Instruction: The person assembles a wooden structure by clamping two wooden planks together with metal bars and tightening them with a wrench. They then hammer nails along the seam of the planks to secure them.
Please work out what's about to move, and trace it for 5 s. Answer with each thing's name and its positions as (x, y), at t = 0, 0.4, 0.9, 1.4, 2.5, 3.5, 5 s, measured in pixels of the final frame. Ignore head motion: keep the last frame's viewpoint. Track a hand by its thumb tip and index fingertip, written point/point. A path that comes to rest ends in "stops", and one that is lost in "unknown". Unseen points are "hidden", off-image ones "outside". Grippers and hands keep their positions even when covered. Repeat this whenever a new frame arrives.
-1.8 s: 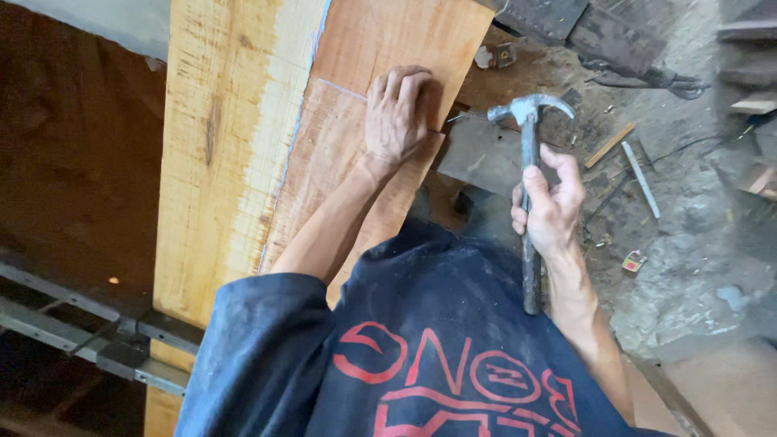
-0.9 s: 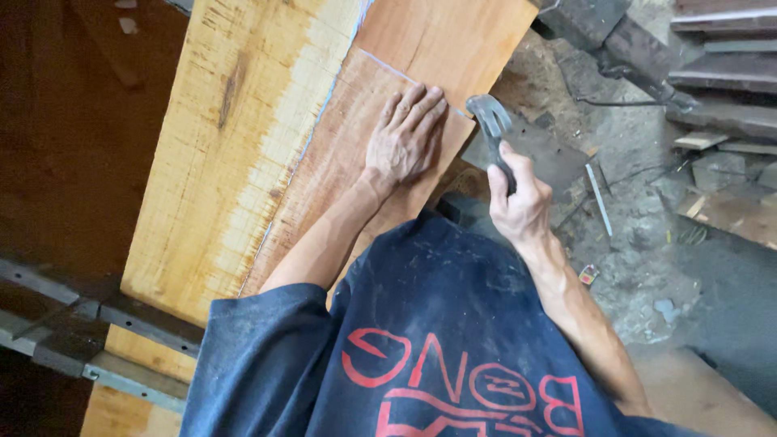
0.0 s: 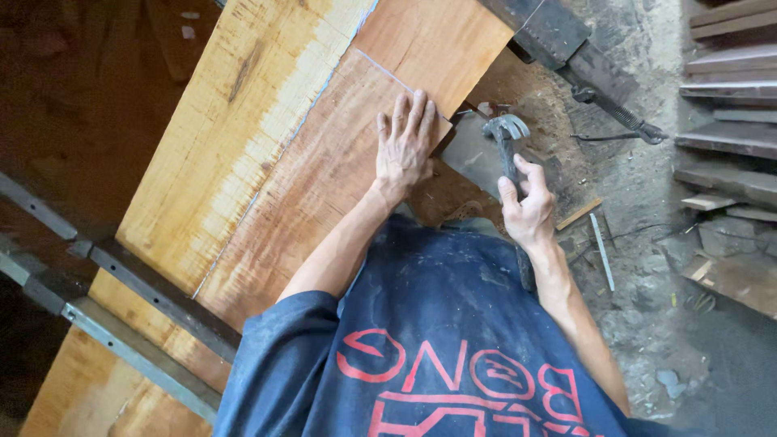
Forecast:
metal claw hammer: (511, 174) (509, 178) (487, 177) (492, 165) (454, 158) (372, 172) (366, 165)
left hand: (426, 165)/(430, 103) (425, 169)/(424, 119) (447, 184)/(438, 173) (395, 125)/(392, 115) (417, 39)/(414, 5) (316, 138)/(300, 131) (337, 138)/(317, 131)
right hand: (503, 180)/(519, 157) (499, 185)/(509, 159) (488, 192)/(497, 167) (491, 171)/(491, 160) (440, 154)/(451, 163) (413, 147)/(407, 112) (403, 27)/outside

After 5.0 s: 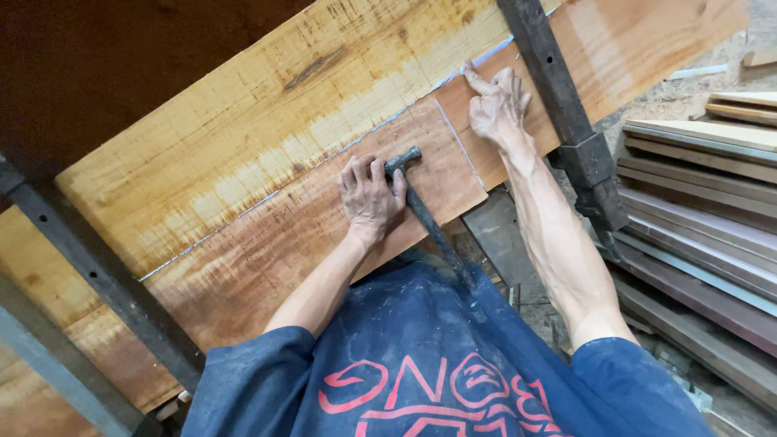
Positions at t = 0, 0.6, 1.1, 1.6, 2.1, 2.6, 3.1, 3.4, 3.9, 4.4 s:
right hand: (481, 100)/(466, 67) (512, 194)/(498, 163) (501, 203)/(484, 172) (503, 212)/(484, 177) (506, 200)/(487, 167) (501, 218)/(500, 177) (506, 223)/(494, 185) (507, 230)/(516, 193) (494, 223)/(499, 189) (496, 210)/(490, 170)

